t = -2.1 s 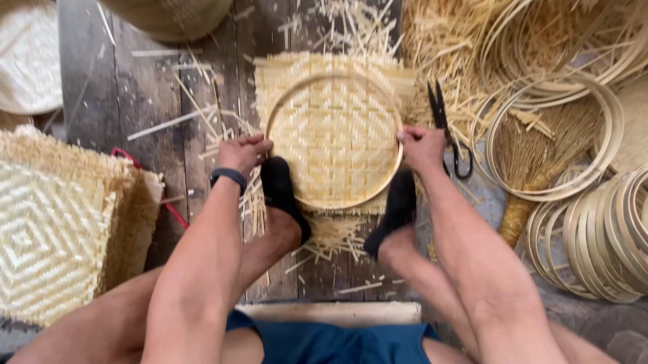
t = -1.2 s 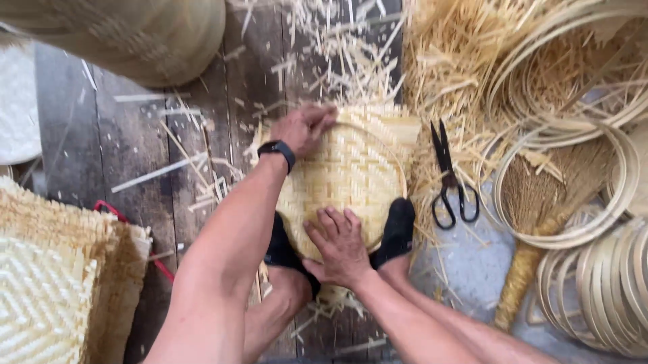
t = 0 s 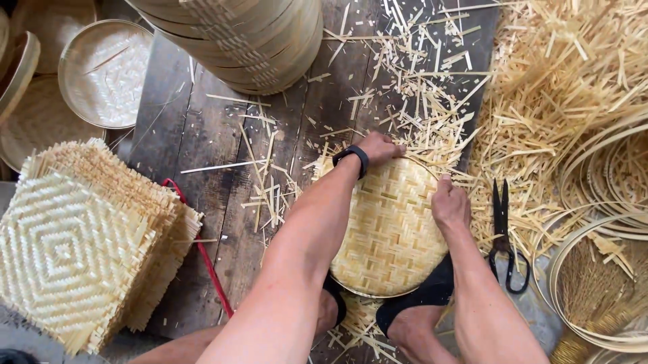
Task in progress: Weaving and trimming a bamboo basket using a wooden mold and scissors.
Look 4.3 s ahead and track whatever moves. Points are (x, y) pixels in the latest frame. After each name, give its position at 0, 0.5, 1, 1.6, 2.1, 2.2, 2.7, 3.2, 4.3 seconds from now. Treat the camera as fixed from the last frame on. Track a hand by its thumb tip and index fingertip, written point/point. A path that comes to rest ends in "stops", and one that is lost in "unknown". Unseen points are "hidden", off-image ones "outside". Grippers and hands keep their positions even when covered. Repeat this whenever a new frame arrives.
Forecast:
woven bamboo mat: (388, 224) (386, 227) (378, 223) (378, 197) (371, 220) (374, 216) (387, 236) (386, 235) (384, 230)
thin bamboo hoop: (388, 224) (389, 226) (380, 222) (378, 198) (371, 221) (374, 216) (388, 235) (386, 235) (384, 230)
large black scissors: (502, 241) (502, 241) (502, 241) (502, 241) (502, 241) (502, 241) (502, 241) (490, 248) (471, 234)
left hand: (403, 149)/(391, 153) (349, 150)/(334, 145) (328, 155)/(326, 179) (294, 163)/(289, 167) (303, 185)/(313, 188) (297, 184)/(307, 183) (325, 182)/(341, 190) (431, 230)/(386, 189) (415, 259)/(420, 210)
right hand: (444, 173)/(439, 197) (356, 147)/(366, 153) (343, 157)/(376, 174) (570, 321)/(573, 303) (459, 220)/(430, 217) (473, 227)/(445, 217) (484, 251)/(465, 233) (475, 274)/(486, 268) (483, 253)/(497, 252)

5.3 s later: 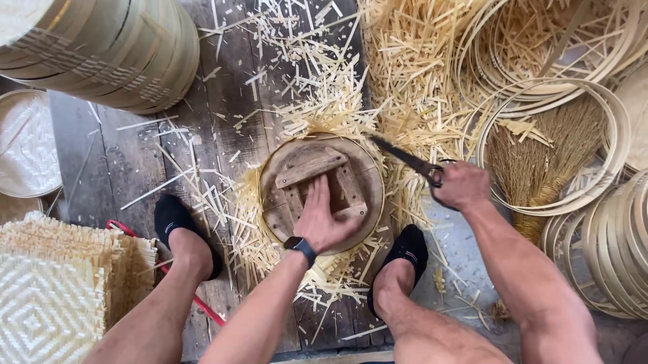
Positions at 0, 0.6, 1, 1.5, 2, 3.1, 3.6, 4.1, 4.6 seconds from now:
large black scissors: (420, 168) (412, 171) (412, 172) (411, 170) (405, 173) stops
left hand: (351, 231)/(344, 179) (361, 235)/(345, 187) (349, 249)/(348, 197) (330, 250)/(348, 209) (362, 226)/(330, 178) (365, 209)/(320, 182) (359, 223)/(327, 183) (349, 239)/(332, 189) (333, 252)/(339, 197)
right hand: (431, 180)/(450, 181) (425, 181)/(439, 179) (429, 181)/(442, 178) (427, 182)/(442, 177) (429, 182)/(438, 175) (415, 187)/(434, 178) (422, 184)/(433, 177) (419, 180)/(432, 173) (410, 185)/(433, 174)

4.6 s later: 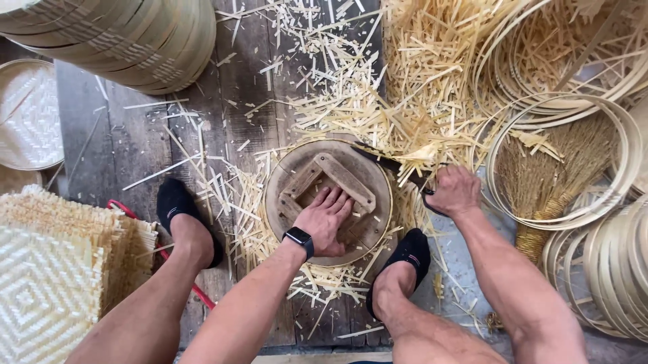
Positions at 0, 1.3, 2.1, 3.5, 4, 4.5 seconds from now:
woven bamboo mat: (328, 202) (329, 203) (330, 207) (340, 190) (329, 186) (345, 154)
thin bamboo hoop: (328, 202) (329, 203) (333, 205) (340, 192) (332, 188) (345, 158)
round wooden mold: (328, 202) (329, 204) (330, 206) (340, 188) (330, 184) (404, 193)
large black scissors: (411, 174) (449, 158) (452, 168) stops
left hand: (341, 249)/(349, 194) (351, 150)/(348, 151) (334, 130)/(320, 140) (320, 249)/(308, 247) (302, 218)/(286, 217) (316, 199)/(309, 166)
right hand: (420, 186)/(444, 177) (441, 190)/(471, 178) (384, 216)/(389, 218) (393, 215)/(395, 217) (384, 192)/(393, 175) (473, 191)/(438, 173)

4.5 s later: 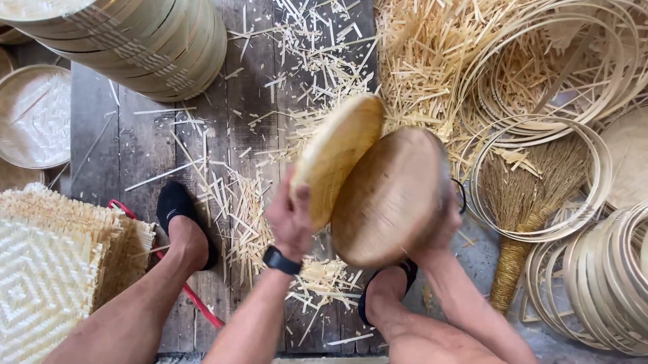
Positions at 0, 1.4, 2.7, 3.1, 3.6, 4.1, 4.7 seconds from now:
woven bamboo mat: (336, 157) (319, 71) hidden hidden hidden hidden hidden
thin bamboo hoop: (336, 157) (317, 70) hidden hidden hidden hidden hidden
round wooden mold: (390, 197) (337, 202) (326, 188) stops
woven bamboo mat: (35, 288) (35, 288) (35, 288) outside (34, 258) (44, 256) (46, 246)
left hand: (308, 195)/(303, 167) (263, 151)/(279, 142) (92, 291)/(72, 301) (61, 300)/(58, 302) (53, 240)/(48, 246) (127, 249)/(104, 247) (106, 234)/(66, 237)
right hand: (451, 196)/(421, 180) (395, 229)/(380, 239) (366, 232)/(354, 248) (365, 232)/(357, 245) (365, 231)/(358, 239) stops

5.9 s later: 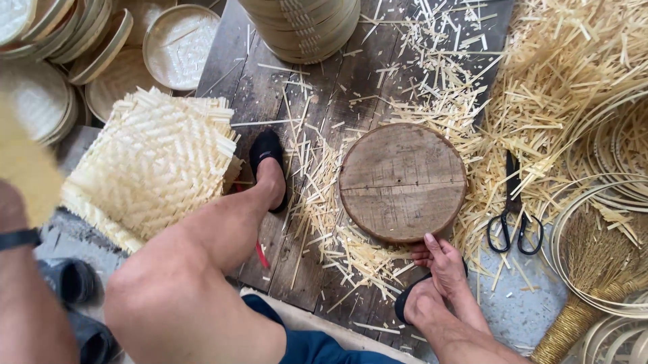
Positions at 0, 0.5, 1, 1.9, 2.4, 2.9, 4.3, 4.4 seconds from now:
woven bamboo mat: hidden (402, 168) (401, 188) (408, 179) (395, 186) (397, 184) (411, 183) (411, 183)
thin bamboo hoop: hidden hidden hidden hidden outside outside (493, 217) (496, 224)
right hand: (429, 238)/(420, 243) (501, 211)/(465, 206) (457, 216)/(466, 215) (400, 222)/(409, 193) (523, 235)/(551, 226) (584, 296)/(585, 294) (575, 222)/(629, 182) (596, 172)/(630, 171)

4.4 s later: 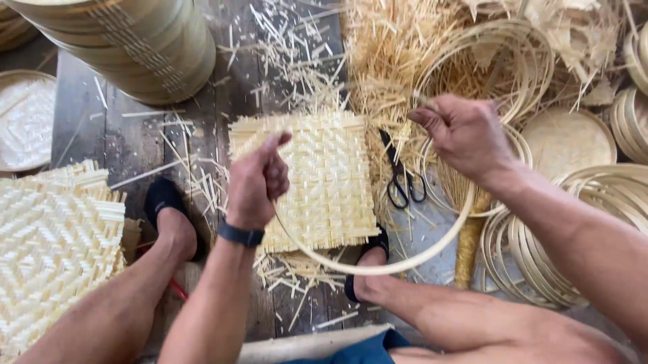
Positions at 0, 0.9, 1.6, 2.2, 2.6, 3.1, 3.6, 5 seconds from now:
thin bamboo hoop: (370, 177) (401, 247) (342, 128) (321, 135) (295, 154) (299, 153) (307, 166) (307, 179)
left hand: (270, 139)/(289, 144) (313, 158)/(326, 210) (225, 133)/(253, 143) (234, 139)/(246, 162) (240, 176)/(237, 155) (264, 193)/(235, 167) (255, 189)/(248, 188) (253, 195)/(249, 194)
right hand: (414, 119)/(433, 114) (325, 203)/(368, 188) (459, 95)/(428, 115) (427, 112)/(408, 130) (372, 153)/(372, 143) (362, 165)/(367, 156) (365, 172)/(368, 166) (364, 179)/(369, 177)

